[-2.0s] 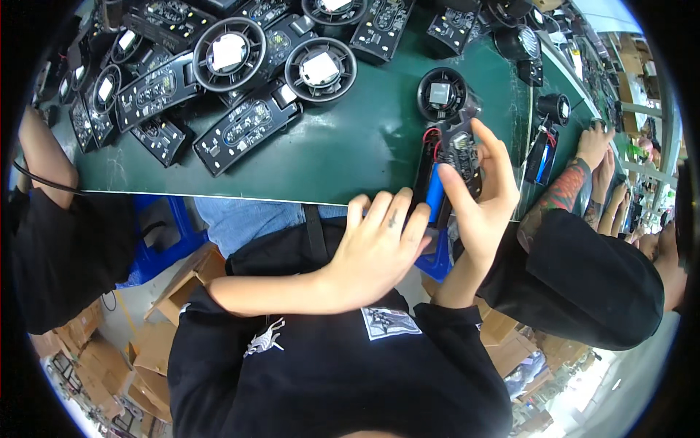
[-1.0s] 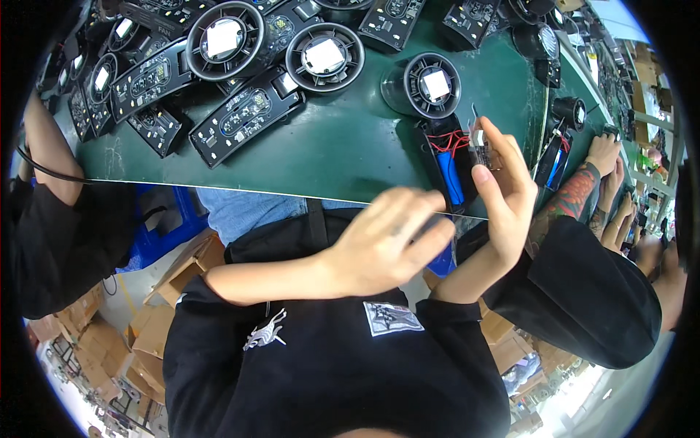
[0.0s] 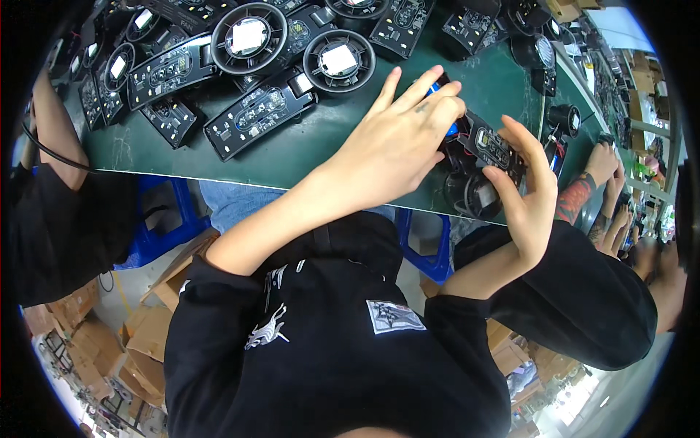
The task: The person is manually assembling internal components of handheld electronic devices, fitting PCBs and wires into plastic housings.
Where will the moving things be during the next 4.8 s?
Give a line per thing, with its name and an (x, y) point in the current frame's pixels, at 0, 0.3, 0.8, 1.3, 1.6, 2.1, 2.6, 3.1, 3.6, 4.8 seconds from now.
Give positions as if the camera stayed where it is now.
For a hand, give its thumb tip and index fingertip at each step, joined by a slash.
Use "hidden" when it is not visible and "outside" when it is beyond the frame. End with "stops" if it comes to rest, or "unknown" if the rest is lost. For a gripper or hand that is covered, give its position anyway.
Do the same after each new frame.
black handheld fan with blue battery and wired circuit board: (468, 148) (469, 149) (463, 145) (457, 150) (457, 151) (457, 150) (457, 148) (454, 149) (453, 147) (457, 152)
left hand: (433, 153)/(454, 113) (436, 167)/(433, 109) (431, 199)/(419, 144) (416, 196)/(431, 140) (411, 195)/(441, 144) (399, 204)/(435, 153) (408, 197)/(446, 144) (403, 201)/(436, 160) (419, 185)/(427, 147) (432, 158)/(443, 122)
right hand: (485, 170)/(500, 123) (486, 167)/(502, 123) (461, 156)/(490, 135) (464, 187)/(470, 174) (472, 179)/(474, 164) (456, 182)/(468, 169) (454, 181)/(463, 173) (455, 179)/(465, 169) (450, 182)/(460, 167) (454, 189)/(464, 172)

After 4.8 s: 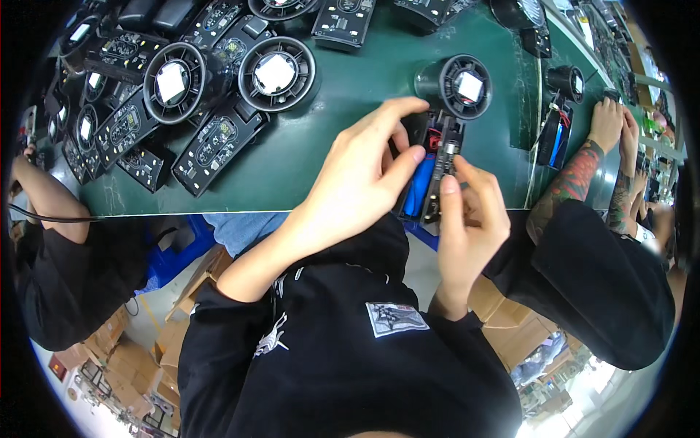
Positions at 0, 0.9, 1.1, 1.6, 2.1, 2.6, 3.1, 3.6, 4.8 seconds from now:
black handheld fan with blue battery and wired circuit board: (443, 140) (446, 141) (448, 144) (448, 143) (442, 144) (440, 145) (443, 150) (443, 152) (448, 154)
left hand: (414, 152)/(421, 110) (422, 169)/(440, 122) (416, 171)/(441, 135) (411, 177)/(431, 148) (417, 185)/(444, 149) (413, 180)/(441, 151) (415, 174)/(430, 148) (416, 170)/(427, 154) (410, 213)/(432, 173)
right hand: (445, 182)/(455, 161) (441, 174)/(468, 145) (446, 184)/(468, 152) (485, 175)/(466, 122) (447, 152)/(469, 115) (462, 161)/(532, 105) (389, 258)/(383, 241) (432, 212)/(463, 184) (437, 208)/(460, 172)

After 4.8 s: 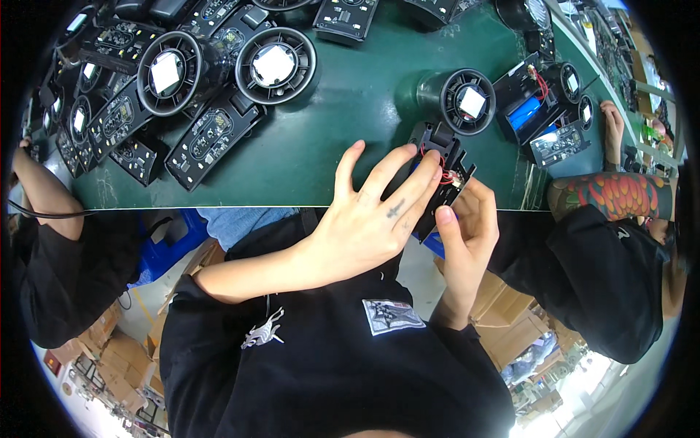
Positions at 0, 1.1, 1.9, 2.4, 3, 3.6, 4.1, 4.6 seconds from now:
black handheld fan with blue battery and wired circuit board: (446, 153) (438, 154) (443, 155) (438, 154) (437, 156) (431, 159) stops
left hand: (405, 212)/(429, 173) (392, 224)/(411, 189) (397, 216)/(416, 191) (399, 220)/(415, 197) (402, 227)/(410, 203) (387, 198)/(394, 169) (389, 185)/(397, 157) (391, 209)/(401, 160)
right hand: (433, 208)/(457, 173) (426, 205)/(449, 174) (437, 207)/(457, 173) (423, 205)/(453, 170) (429, 205)/(455, 169) (423, 193)/(444, 159) (420, 184)/(441, 155) (421, 183)/(440, 153)

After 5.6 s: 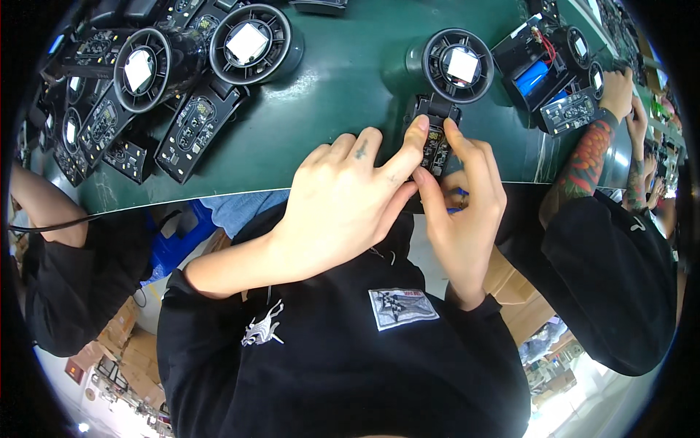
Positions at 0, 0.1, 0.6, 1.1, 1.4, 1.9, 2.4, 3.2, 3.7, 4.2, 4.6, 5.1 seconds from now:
black handheld fan with blue battery and wired circuit board: (440, 118) (438, 118) (436, 120) (435, 124) (433, 121) (421, 129) (418, 125) (194, 258) (240, 267) hidden hidden hidden
black handheld fan with blue battery and wired circuit board: (534, 66) (534, 66) (534, 66) (534, 66) (534, 66) (534, 66) (534, 66) (534, 66) (534, 66) (534, 66) (539, 57) (455, 86)
left hand: (394, 187)/(421, 116) (394, 188)/(420, 118) (395, 185)/(416, 119) (397, 190)/(411, 120) (396, 189)/(408, 119) (399, 152)/(383, 140) (389, 159)/(374, 131) (190, 279)/(183, 260) (232, 269)/(236, 275) (52, 120)/(53, 98) (246, 239)/(247, 239) (371, 158)/(387, 111)
right hand: (421, 171)/(445, 123) (418, 169)/(441, 124) (420, 170)/(437, 125) (422, 194)/(435, 148) (424, 194)/(440, 152) (405, 183)/(421, 154) (394, 186)/(418, 142) (373, 126)/(361, 101) (370, 88)/(364, 71) (540, 115)/(541, 108) (492, 38)/(532, 33) (493, 138)/(495, 95)

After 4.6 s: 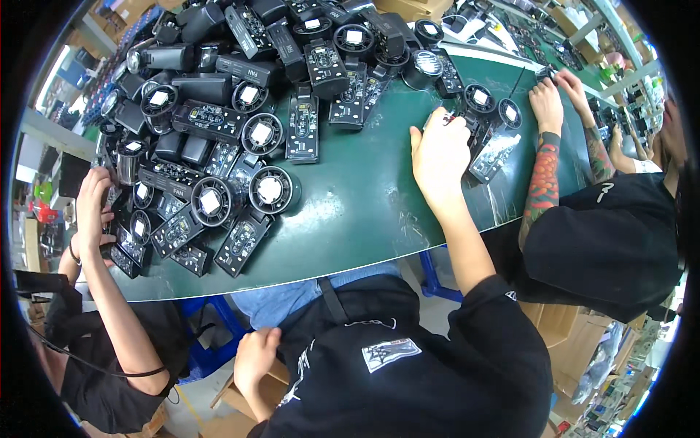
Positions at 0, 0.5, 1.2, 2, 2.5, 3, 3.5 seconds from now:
black handheld fan with blue battery and wired circuit board: (459, 126) (400, 182) (399, 185) (404, 192) (405, 196) (408, 197) (410, 201)
left hand: (280, 328)/(281, 330) (352, 244)/(352, 212) (401, 280)/(386, 237) (409, 276)/(394, 249) (390, 229)/(388, 199) (389, 242)/(397, 209) (396, 246)/(395, 209)
right hand: (421, 133)/(445, 112) (433, 205)/(424, 176) (414, 203)/(422, 165) (413, 219)/(414, 174) (422, 229)/(431, 193) (425, 230)/(430, 202) (427, 234)/(430, 204)

